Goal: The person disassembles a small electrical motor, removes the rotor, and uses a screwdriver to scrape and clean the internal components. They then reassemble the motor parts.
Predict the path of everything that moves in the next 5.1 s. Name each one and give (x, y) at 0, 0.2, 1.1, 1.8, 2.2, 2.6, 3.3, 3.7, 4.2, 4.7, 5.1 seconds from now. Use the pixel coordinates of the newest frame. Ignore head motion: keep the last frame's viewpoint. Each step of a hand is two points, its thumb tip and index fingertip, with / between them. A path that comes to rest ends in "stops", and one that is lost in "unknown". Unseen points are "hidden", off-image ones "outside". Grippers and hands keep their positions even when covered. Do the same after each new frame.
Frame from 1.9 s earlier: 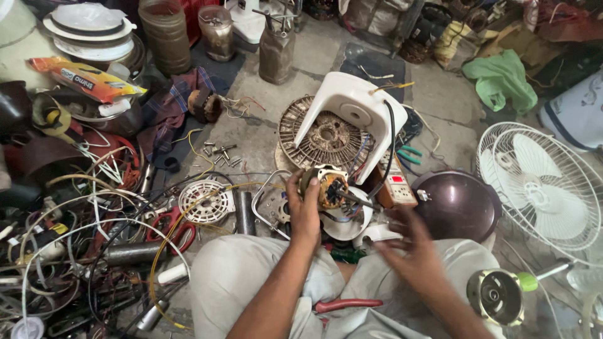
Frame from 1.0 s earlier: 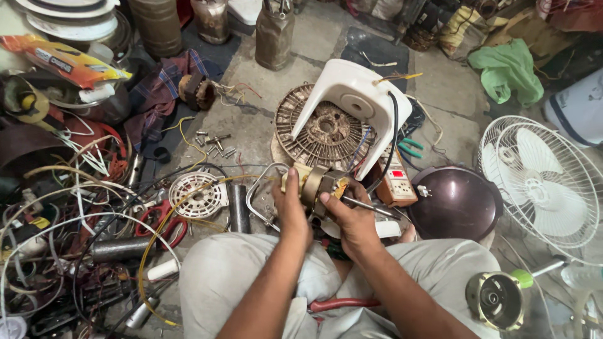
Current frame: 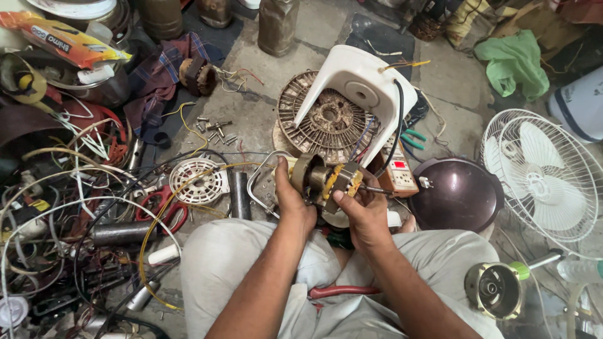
brass-coloured motor housing with cream gearbox: (303, 175) (305, 174) (306, 174) (300, 174) (298, 172) (288, 176) (299, 172) (308, 176) (317, 187) (322, 191) (329, 193)
square stator with yellow windings: (342, 184) (344, 184) (352, 191) (371, 195) (379, 195) (395, 198) (391, 211) (386, 217) (336, 267) (329, 282) (330, 281)
metal rotor with long shaft: (319, 179) (320, 178) (323, 181) (319, 180) (318, 179) (301, 173) (313, 169) (323, 177) (330, 196) (335, 202) (348, 209)
left hand: (280, 159)/(305, 155) (281, 158)/(305, 155) (280, 161)/(302, 156) (275, 165)/(293, 161) (274, 167)/(293, 160) (262, 176)/(280, 164) (272, 163)/(295, 156) (282, 163)/(309, 158) (294, 172)/(314, 170) (304, 173)/(320, 174) (315, 174)/(328, 176)
right hand: (339, 194)/(352, 168) (342, 194)/(352, 168) (352, 202)/(358, 174) (380, 200)/(376, 176) (391, 203)/(381, 179) (420, 204)/(403, 182) (416, 215)/(396, 195) (407, 223)/(392, 205) (338, 289)/(342, 243) (357, 299)/(353, 266) (342, 227)/(358, 197)

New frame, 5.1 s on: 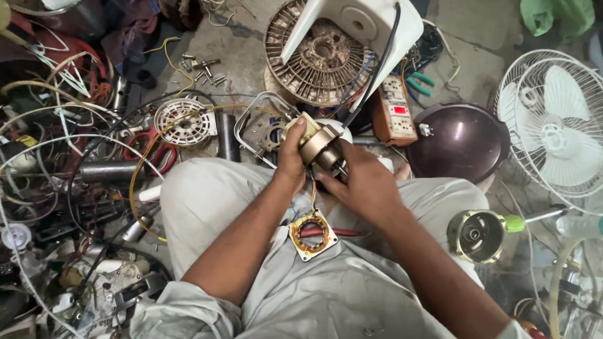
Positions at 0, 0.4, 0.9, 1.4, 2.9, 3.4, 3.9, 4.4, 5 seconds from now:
brass-coloured motor housing with cream gearbox: (316, 141) (310, 127) (307, 128) (305, 129) (308, 135) (316, 140) (310, 153) (304, 149) (323, 155)
metal rotor with long shaft: (331, 159) (342, 168) (383, 214) (386, 216) (371, 214) (369, 213) (372, 197) (343, 180) (335, 180)
left hand: (300, 119)/(316, 122) (288, 108)/(304, 109) (280, 109)/(302, 107) (277, 117)/(299, 113) (282, 123)/(299, 121) (290, 126)/(298, 138) (293, 143)/(284, 129) (298, 122)/(301, 137) (318, 133)/(317, 151)
right hand: (322, 178)/(343, 146) (332, 166)/(335, 170) (374, 217)/(376, 209) (384, 218)/(380, 202) (378, 208)/(363, 201) (373, 211)/(362, 201) (364, 209)/(374, 181) (336, 192)/(348, 173) (328, 193)/(343, 176)

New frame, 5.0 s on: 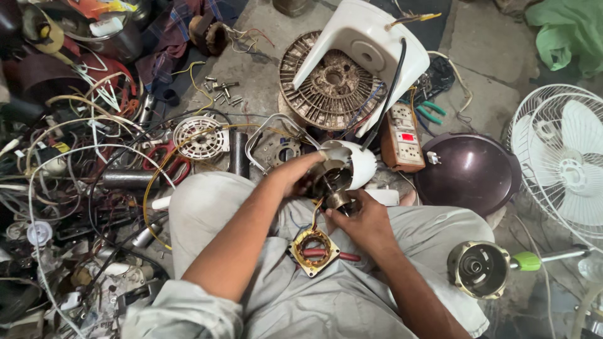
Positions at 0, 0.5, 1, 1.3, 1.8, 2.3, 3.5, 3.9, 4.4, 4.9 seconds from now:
brass-coloured motor housing with cream gearbox: (329, 176) (325, 160) (319, 162) (319, 157) (323, 162) (325, 161) (327, 181) (326, 179) (321, 170) (308, 157)
metal rotor with long shaft: (338, 201) (349, 204) (341, 194) (341, 190) (330, 185) (330, 182) (340, 204) (339, 203) (330, 189) (317, 167)
left hand: (325, 154)/(324, 172) (300, 141)/(312, 149) (294, 147)/(308, 148) (295, 146)/(311, 135) (303, 140)/(331, 143) (304, 140)/(317, 140) (307, 150)/(322, 146) (306, 150)/(321, 146) (298, 146)/(326, 151) (283, 138)/(288, 144)
right hand: (330, 213)/(347, 197) (343, 218)/(358, 198) (333, 209)/(349, 190) (332, 206)/(349, 185) (344, 184)/(327, 194) (333, 182)/(328, 187) (337, 214)/(346, 201) (338, 212)/(346, 198) (340, 186)/(326, 195) (376, 190)/(367, 216)

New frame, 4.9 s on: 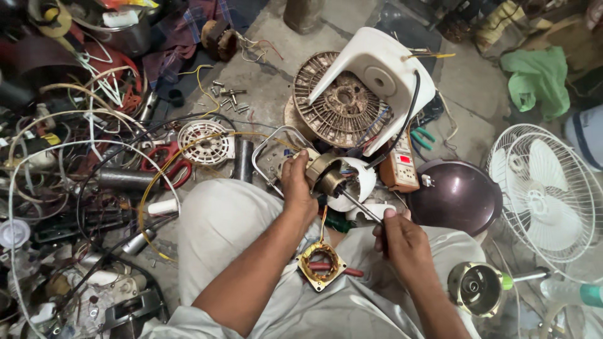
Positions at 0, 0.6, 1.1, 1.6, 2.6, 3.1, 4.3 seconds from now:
brass-coloured motor housing with cream gearbox: (322, 173) (322, 170) (329, 165) (339, 163) (329, 166) stops
metal rotor with long shaft: (333, 185) (329, 180) (349, 175) (361, 174) (332, 169) (335, 169) (339, 168)
left hand: (301, 152)/(304, 158) (299, 152)/(303, 155) (290, 153)/(314, 149) (304, 157)/(316, 149) (314, 155)/(320, 154) (314, 154)/(314, 158) (320, 157)/(313, 160)
right hand: (390, 212)/(377, 236) (379, 216)/(386, 206) (420, 197)/(399, 222) (406, 206)/(407, 198) (386, 186)/(384, 177) (401, 181)/(412, 175) (396, 184)/(403, 183)

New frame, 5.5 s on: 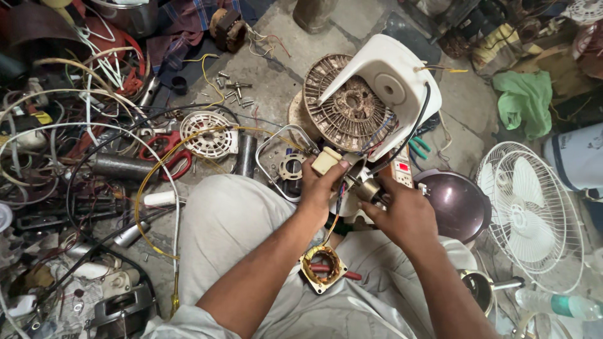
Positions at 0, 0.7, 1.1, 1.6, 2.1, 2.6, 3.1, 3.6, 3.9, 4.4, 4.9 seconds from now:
brass-coloured motor housing with cream gearbox: (339, 169) (342, 168) (343, 169) (331, 166) (339, 179) (366, 183) stops
metal rotor with long shaft: (367, 189) (396, 208) (398, 209) (400, 210) (385, 222) (398, 219) (386, 220) (365, 204) (367, 204) (385, 220) (383, 221)
left hand: (343, 165)/(323, 155) (321, 153)/(332, 156) (318, 155)/(336, 156) (302, 158)/(322, 158) (312, 165)/(316, 169) (353, 191)/(348, 182) (378, 202)/(378, 203) (355, 194)/(358, 192) (355, 193)/(358, 191) (371, 210)/(377, 203) (369, 208)/(373, 200)
right hand: (364, 207)/(379, 179) (388, 221)/(398, 201) (391, 220)/(398, 205) (396, 217)/(396, 208) (397, 231)/(382, 224) (413, 233)/(395, 218) (395, 235)/(387, 213) (399, 237)/(396, 219) (408, 239)/(404, 228) (401, 244)/(398, 234) (404, 245)/(400, 234)

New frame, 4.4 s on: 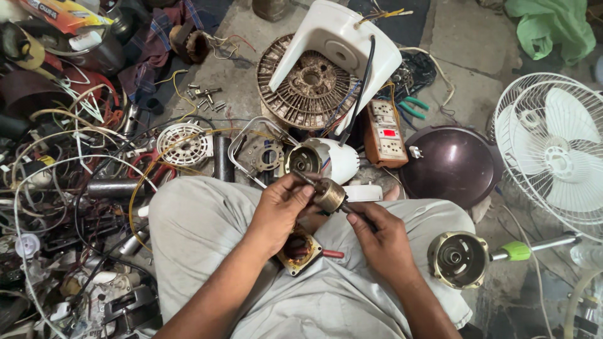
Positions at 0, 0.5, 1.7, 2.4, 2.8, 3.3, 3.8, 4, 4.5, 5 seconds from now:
metal rotor with long shaft: (329, 196) (326, 198) (312, 234) (326, 226) (343, 214) (338, 218) (348, 201) (345, 183) (325, 196) (315, 184)
left hand: (310, 188)/(318, 180) (307, 187)/(314, 179) (292, 231)/(292, 225) (272, 200)/(274, 185) (256, 147)/(258, 149) (251, 153)/(254, 154) (248, 143)/(253, 137) (289, 177)/(290, 176) (325, 186)/(325, 184) (311, 178)/(319, 172)
right hand: (350, 218)/(349, 209) (350, 219)/(348, 207) (340, 246)/(338, 239) (348, 241)/(345, 236) (359, 231)/(353, 233) (354, 231)/(348, 235) (362, 223)/(351, 225) (359, 211)/(349, 208) (337, 205)/(345, 181) (365, 187)/(364, 183)

